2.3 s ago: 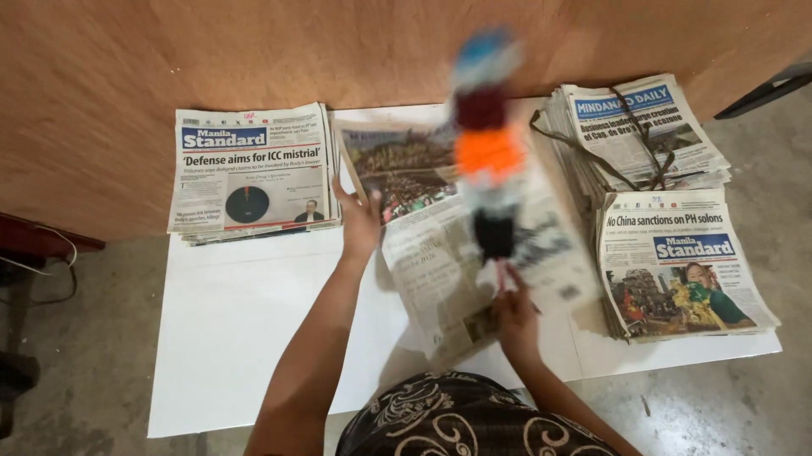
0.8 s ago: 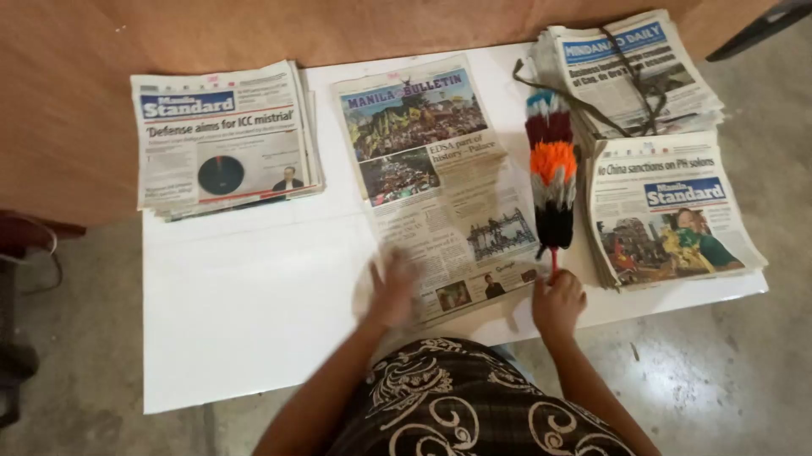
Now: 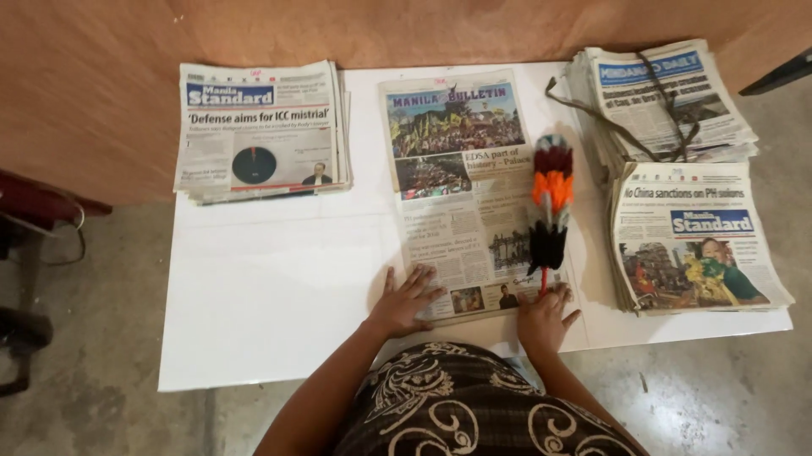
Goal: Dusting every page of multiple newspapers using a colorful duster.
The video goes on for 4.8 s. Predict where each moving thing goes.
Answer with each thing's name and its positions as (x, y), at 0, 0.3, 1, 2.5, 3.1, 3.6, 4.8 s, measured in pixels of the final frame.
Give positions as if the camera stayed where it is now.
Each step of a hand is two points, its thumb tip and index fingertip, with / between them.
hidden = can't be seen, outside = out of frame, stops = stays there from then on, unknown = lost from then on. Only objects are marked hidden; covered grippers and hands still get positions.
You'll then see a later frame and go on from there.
multicolored yarn duster: (551, 209) (538, 199) (565, 182) (521, 142) (563, 140) (585, 157) (538, 220)
Manila Bulletin newspaper: (467, 199) (464, 197) (469, 197) (494, 209) (492, 213) (482, 219) (447, 206)
left hand: (437, 328)/(445, 290) (437, 328)/(444, 291) (438, 328)/(444, 289) (551, 276)/(551, 257) (508, 275)/(496, 256) (496, 253)/(489, 272) (339, 241)/(339, 231)
right hand: (519, 295)/(551, 293) (522, 296)/(545, 290) (550, 286)/(564, 287) (550, 275)/(577, 276) (560, 266)/(578, 275) (563, 280)/(577, 286) (529, 310)/(530, 307)

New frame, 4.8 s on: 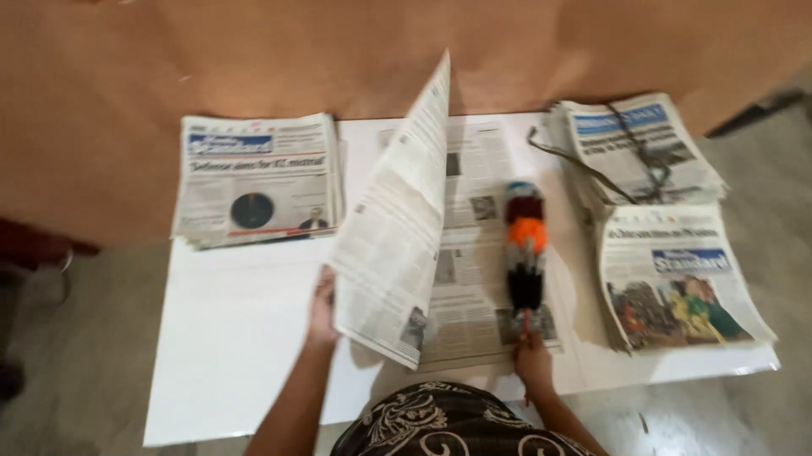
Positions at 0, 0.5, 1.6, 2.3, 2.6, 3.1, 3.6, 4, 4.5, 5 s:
multicolored yarn duster: (525, 251) (470, 198) (503, 171) (554, 230) (374, 298) (540, 193) (498, 209) (480, 211) (266, 233) (322, 204)
Manila Bulletin newspaper: (438, 241) (402, 236) (409, 242) (411, 239) (410, 238) (412, 239) (410, 238) (409, 240) (390, 245) (378, 248)
left hand: (336, 277)/(336, 268) (267, 337)/(260, 339) (286, 317)/(282, 328) (276, 312)/(277, 319) (276, 312)/(276, 322) (280, 311)/(278, 320) (280, 314)/(278, 322) (280, 314)/(277, 321) (290, 312)/(272, 310) (358, 295)/(341, 288)
right hand: (523, 339)/(523, 336) (491, 301)/(484, 285) (518, 261)/(521, 258) (561, 327)/(559, 320) (485, 350)/(477, 342) (546, 289)/(551, 293) (531, 296)/(554, 305) (525, 301)/(536, 298) (401, 308)/(381, 285) (400, 318)/(385, 314)

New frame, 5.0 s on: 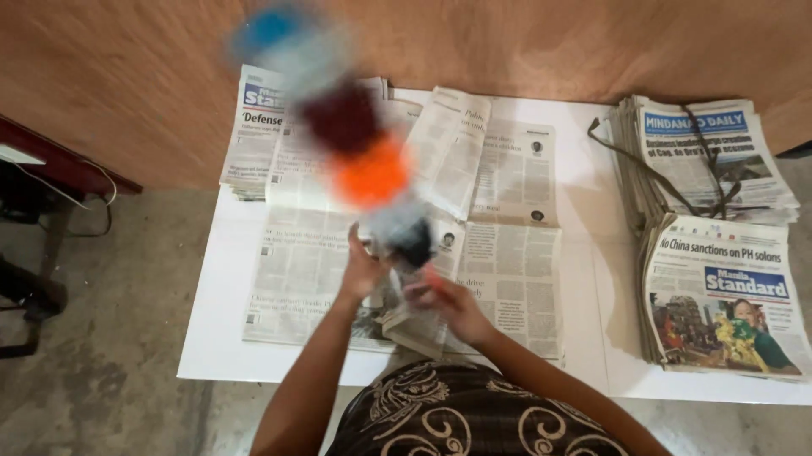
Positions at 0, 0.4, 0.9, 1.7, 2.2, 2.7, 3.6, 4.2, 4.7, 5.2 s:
multicolored yarn duster: (368, 171) (518, 199) (552, 182) (490, 175) (386, 281) (506, 240) (575, 211) (579, 205) (612, 208) (583, 201)
Manila Bulletin newspaper: (412, 225) (422, 228) (446, 223) (458, 225) (459, 227) (458, 225) (455, 223) stops
left hand: (383, 268)/(368, 259) (325, 249)/(311, 247) (316, 286)/(304, 286) (328, 275)/(320, 289) (318, 270)/(317, 278) (316, 269)/(311, 274) (318, 271)/(318, 285) (319, 274)/(318, 289) (321, 274)/(316, 282) (322, 273)/(314, 274)
right hand: (427, 298)/(412, 292) (530, 294)/(537, 279) (570, 272)/(578, 271) (537, 272)/(535, 262) (493, 339)/(486, 320) (550, 348)/(549, 356) (561, 309)/(582, 320) (568, 315)/(596, 308) (563, 311)/(595, 313) (562, 315)/(595, 306)

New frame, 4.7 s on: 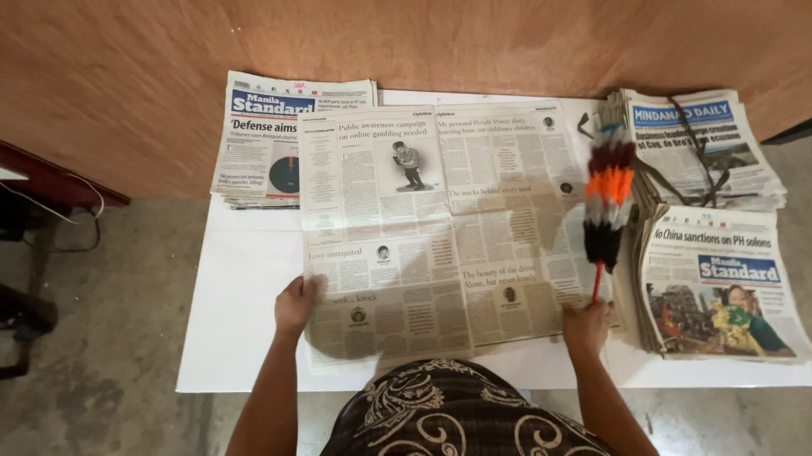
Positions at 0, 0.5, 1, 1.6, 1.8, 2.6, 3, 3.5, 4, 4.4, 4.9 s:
multicolored yarn duster: (606, 203) (577, 197) (578, 141) (474, 138) (475, 120) (579, 102) (690, 122) (377, 212) (553, 156) (323, 202) (585, 166)
left hand: (319, 282)/(315, 290) (320, 281)/(312, 282) (336, 310)/(332, 298) (439, 267)/(408, 230) (447, 279)/(429, 227) (382, 250)/(366, 221) (309, 267)/(315, 265) (325, 279)/(318, 270) (328, 287)/(323, 283) (333, 290)/(323, 284) (324, 290)/(317, 281)
right hand: (563, 306)/(595, 307) (563, 311)/(594, 301) (503, 279)/(518, 282) (457, 294)/(486, 257) (450, 275)/(471, 277) (513, 268)/(532, 278) (614, 248)/(626, 258) (468, 297)/(460, 296) (560, 243)/(561, 253) (439, 279)/(425, 266) (571, 268)/(576, 247)

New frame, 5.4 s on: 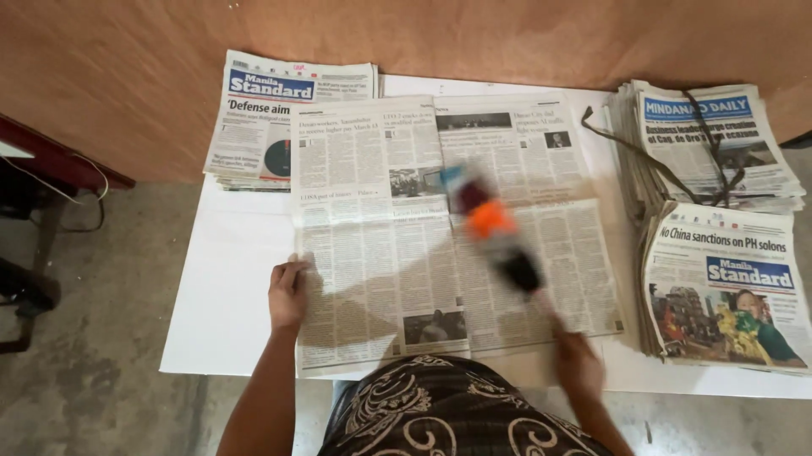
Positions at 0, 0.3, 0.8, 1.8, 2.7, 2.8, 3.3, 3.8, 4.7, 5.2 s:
multicolored yarn duster: (496, 233) (535, 225) (565, 211) (564, 190) (440, 125) (497, 120) (329, 229) (590, 166) (525, 229) (574, 213)
left hand: (305, 276)/(310, 268) (303, 274)/(309, 264) (310, 277)/(308, 261) (344, 293)/(329, 260) (382, 241)/(348, 223) (352, 251)/(325, 244) (308, 269)/(307, 271) (302, 273)/(304, 275) (299, 273)/(302, 273) (306, 275)/(306, 273)
right hand: (562, 341)/(556, 318) (574, 344)/(575, 334) (585, 323)/(588, 303) (567, 302)/(577, 308) (470, 288)/(458, 271) (504, 264)/(491, 266) (450, 286)/(439, 283) (577, 272)/(578, 259) (568, 348)/(567, 327) (588, 328)/(597, 326)

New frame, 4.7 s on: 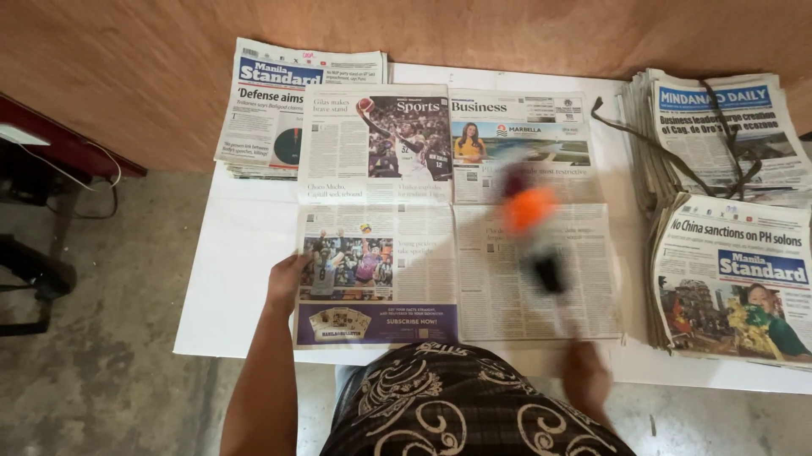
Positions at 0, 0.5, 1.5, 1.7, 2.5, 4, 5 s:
multicolored yarn duster: (534, 223) (585, 208) (588, 194) (609, 199) (628, 138) (539, 113) (715, 133)
Manila Bulletin newspaper: (453, 210) (452, 212) (462, 209) (461, 207) (457, 206) (430, 211) (453, 219)
left hand: (305, 259)/(309, 260) (312, 261)/(313, 260) (332, 262)/(330, 268) (333, 263)/(329, 265) (337, 261)/(316, 241) (466, 270)/(451, 247) (376, 243)/(367, 249)
right hand: (573, 344)/(573, 323) (594, 325)/(604, 323) (568, 309)/(595, 312) (584, 308)/(609, 314) (571, 289)/(589, 284) (470, 296)/(503, 293) (601, 292)/(616, 291)

